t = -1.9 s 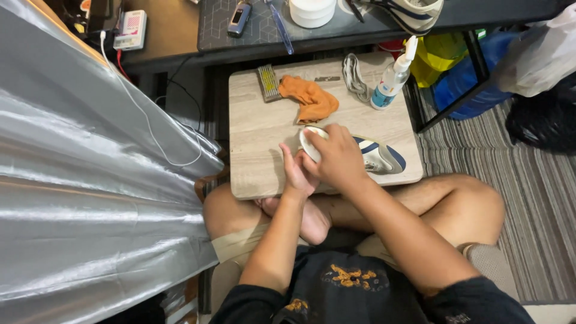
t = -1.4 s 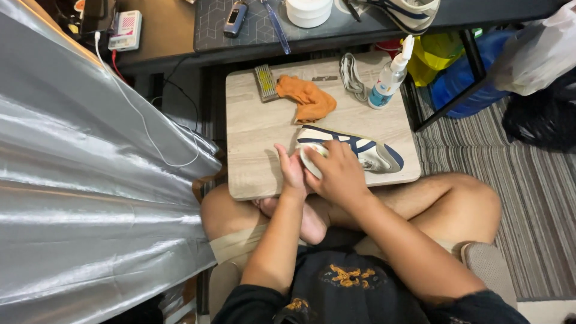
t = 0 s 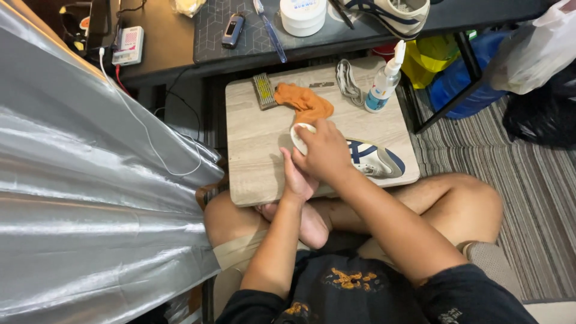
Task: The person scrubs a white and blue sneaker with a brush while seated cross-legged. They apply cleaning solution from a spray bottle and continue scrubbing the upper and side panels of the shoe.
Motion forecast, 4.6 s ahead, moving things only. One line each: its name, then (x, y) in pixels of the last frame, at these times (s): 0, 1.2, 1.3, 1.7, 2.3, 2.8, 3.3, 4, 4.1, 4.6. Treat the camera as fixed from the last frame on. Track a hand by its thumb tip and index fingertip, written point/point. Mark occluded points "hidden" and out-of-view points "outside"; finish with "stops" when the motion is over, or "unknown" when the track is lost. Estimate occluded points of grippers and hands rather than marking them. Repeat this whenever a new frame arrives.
round white scrub brush: (303, 138) (302, 145) (309, 155) (327, 168) (327, 178) (321, 172) (307, 161) (302, 147) (297, 143) (330, 183)
left hand: (279, 146)/(312, 136) (277, 145)/(313, 134) (279, 147)/(314, 138) (284, 148)/(325, 142) (281, 144)/(324, 139) (287, 146)/(323, 146) (277, 150)/(311, 140) (278, 144)/(317, 138) (276, 141)/(313, 133) (272, 147)/(318, 140)
right hand: (292, 149)/(297, 129) (293, 156)/(295, 135) (298, 165)/(302, 147) (317, 175)/(320, 157) (317, 186)/(320, 170) (310, 179)/(313, 160) (297, 171)/(300, 152) (292, 157)/(296, 138) (286, 155)/(289, 134) (321, 191)/(321, 173)

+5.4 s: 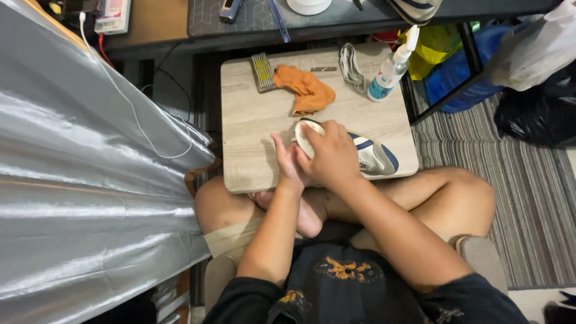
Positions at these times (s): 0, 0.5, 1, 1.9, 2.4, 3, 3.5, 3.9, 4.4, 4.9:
white and blue sneaker: (357, 150) (347, 145) (331, 131) (322, 145) (323, 154) (326, 150) (335, 143) (335, 140) (341, 148) (333, 143)
round white scrub brush: (309, 138) (338, 166) (340, 161) (350, 171) (357, 172) (362, 171) (334, 161) (335, 158) (301, 147) (323, 163)
left hand: (274, 135)/(312, 131) (278, 134)/(321, 140) (313, 171)/(349, 137) (328, 179)/(328, 162) (323, 174)/(324, 163) (323, 183)/(331, 160) (318, 160)/(321, 151) (309, 140)/(309, 143) (304, 145)/(309, 141) (305, 143)/(309, 135)
right hand: (297, 149)/(304, 127) (328, 176)/(330, 152) (330, 178)/(328, 148) (340, 189)/(336, 169) (346, 187)/(346, 162) (352, 183)/(354, 163) (329, 174)/(324, 150) (329, 174)/(324, 145) (296, 162)/(291, 134) (316, 179)/(315, 152)

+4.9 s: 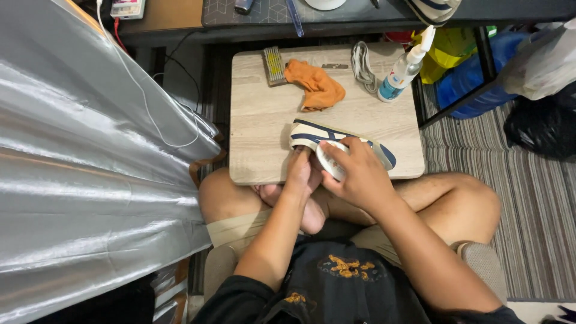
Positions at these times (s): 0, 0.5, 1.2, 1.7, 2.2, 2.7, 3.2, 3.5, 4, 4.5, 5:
white and blue sneaker: (343, 140) (353, 149) (352, 149) (345, 146) (353, 148) (344, 142) (351, 147) (343, 144) (354, 154) (344, 142) (347, 144)
round white scrub brush: (332, 159) (303, 143) (296, 138) (335, 170) (305, 141) (327, 163) (306, 144) (333, 169) (303, 137) (328, 162) (318, 151)
left hand: (315, 138)/(320, 131) (315, 142)/(320, 138) (316, 142)/(317, 141) (313, 140)/(318, 139) (313, 144)/(317, 144) (314, 144)/(319, 142) (314, 146)/(318, 144) (314, 144)/(319, 141) (312, 143)/(317, 139) stops
right hand: (324, 175)/(325, 148) (295, 158)/(296, 132) (288, 153)/(288, 127) (326, 180)/(328, 156) (296, 152)/(299, 127) (318, 173)/(321, 149) (296, 156)/(299, 129) (322, 179)/(325, 155) (292, 148)/(297, 122) (320, 174)/(324, 146) (307, 161)/(312, 134)

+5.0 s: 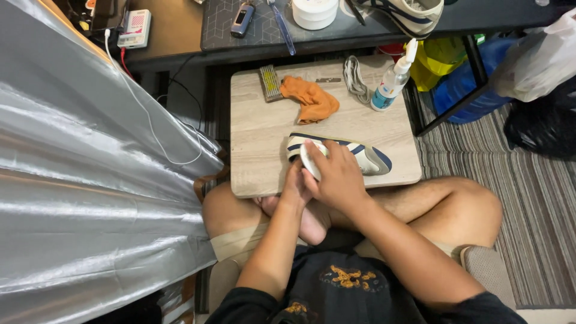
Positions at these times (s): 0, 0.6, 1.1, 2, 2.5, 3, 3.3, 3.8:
round white scrub brush: (313, 159) (307, 155) (331, 177) (324, 171) (313, 155) (312, 160) (329, 172) (291, 140)
right hand: (304, 169)/(307, 143) (298, 170)/(297, 146) (322, 187)/(323, 165) (315, 181)/(317, 158) (303, 165)/(305, 143) (303, 172)/(304, 148) (319, 183)/(322, 162) (282, 154)/(283, 131)

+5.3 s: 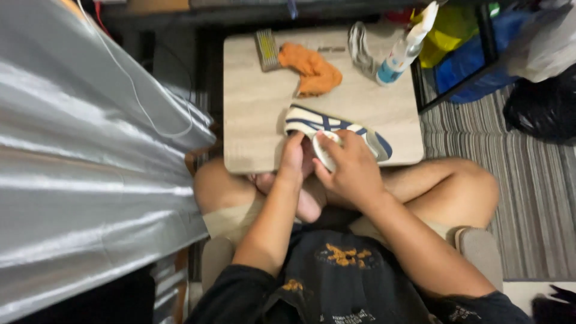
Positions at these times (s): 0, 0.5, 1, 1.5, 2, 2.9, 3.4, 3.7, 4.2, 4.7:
white and blue sneaker: (337, 129) (341, 133) (349, 139) (340, 130) (344, 135) (333, 126) (336, 131) (355, 149) (354, 146) (382, 158)
round white scrub brush: (327, 150) (311, 141) (302, 133) (314, 148) (283, 115) (352, 153) (350, 163) (373, 176) (369, 186) (378, 195)
left hand: (306, 127)/(314, 122) (306, 131)/(312, 123) (305, 131)/(313, 124) (306, 129)/(312, 123) (308, 129)/(312, 125) (295, 119)/(329, 109) (304, 133)/(340, 129) (327, 160)/(370, 126) (291, 203)/(356, 134) (331, 228)/(392, 157)
right hand: (317, 161)/(319, 135) (302, 149)/(305, 126) (294, 146)/(295, 121) (305, 158)/(308, 134) (274, 126)/(280, 109) (338, 163)/(348, 133) (333, 178)/(337, 149) (355, 188)/(360, 162) (347, 202)/(352, 174) (357, 210)/(364, 188)

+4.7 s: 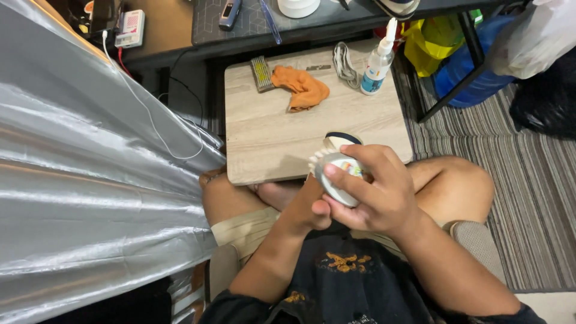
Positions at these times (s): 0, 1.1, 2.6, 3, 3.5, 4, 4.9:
white and blue sneaker: (340, 146) (318, 149) (318, 154) (335, 151) (311, 157) (319, 150) (312, 147)
left hand: (295, 206)/(356, 147) (275, 209)/(342, 168) (274, 210)/(341, 154) (290, 217)/(360, 179) (273, 216)/(345, 171) (280, 214)/(348, 160) (286, 204)/(317, 132)
right hand: (325, 194)/(327, 173) (325, 199)/(328, 176) (335, 203)/(338, 178) (328, 206)/(328, 187) (336, 205)/(339, 182) (317, 202)/(317, 180) (319, 196)/(318, 173)

